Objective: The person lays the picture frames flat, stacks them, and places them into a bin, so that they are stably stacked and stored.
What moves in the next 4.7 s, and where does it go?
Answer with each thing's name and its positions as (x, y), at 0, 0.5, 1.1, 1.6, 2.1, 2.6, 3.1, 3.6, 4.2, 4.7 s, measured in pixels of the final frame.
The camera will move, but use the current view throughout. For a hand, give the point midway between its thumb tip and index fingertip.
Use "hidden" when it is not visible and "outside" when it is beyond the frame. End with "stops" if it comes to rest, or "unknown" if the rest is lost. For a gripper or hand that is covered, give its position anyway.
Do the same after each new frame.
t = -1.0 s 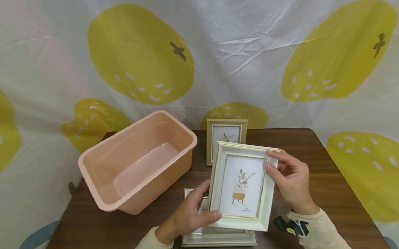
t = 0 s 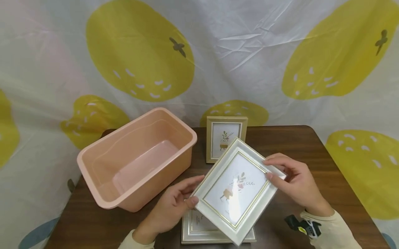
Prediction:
white picture frame with gold trim: (238, 191) (225, 201) (219, 208) (218, 210) stops
left hand: (205, 184) (190, 176) (190, 181) (189, 184) stops
right hand: (263, 168) (251, 190) (244, 197) (242, 197) (241, 199) (244, 192) (249, 162) (248, 127) (234, 125) (234, 128)

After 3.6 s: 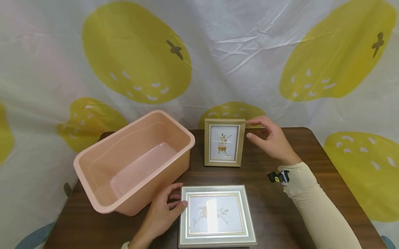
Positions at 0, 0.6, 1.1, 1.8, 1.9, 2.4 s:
light wooden picture frame: (224, 142) (225, 143) (224, 146) (231, 143) (233, 142) (240, 140)
right hand: (246, 129) (232, 127) (232, 130) (242, 127) (246, 127) (262, 130)

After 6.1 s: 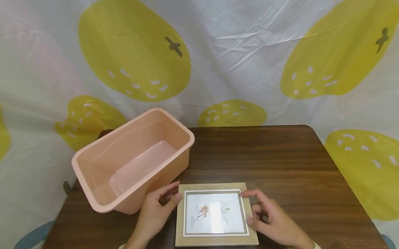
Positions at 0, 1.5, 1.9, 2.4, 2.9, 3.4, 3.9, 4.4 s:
white picture frame with gold trim: hidden hidden hidden hidden hidden hidden (172, 218) (175, 207)
light wooden picture frame: (215, 214) (216, 214) (216, 214) (217, 215) (217, 215) (218, 212) (216, 211) (222, 200)
left hand: (185, 185) (186, 186) (186, 185) (188, 193) (190, 195) (191, 191) (188, 190) (186, 183)
right hand: (243, 202) (244, 192) (245, 191) (242, 196) (242, 199) (245, 197) (246, 197) (252, 182)

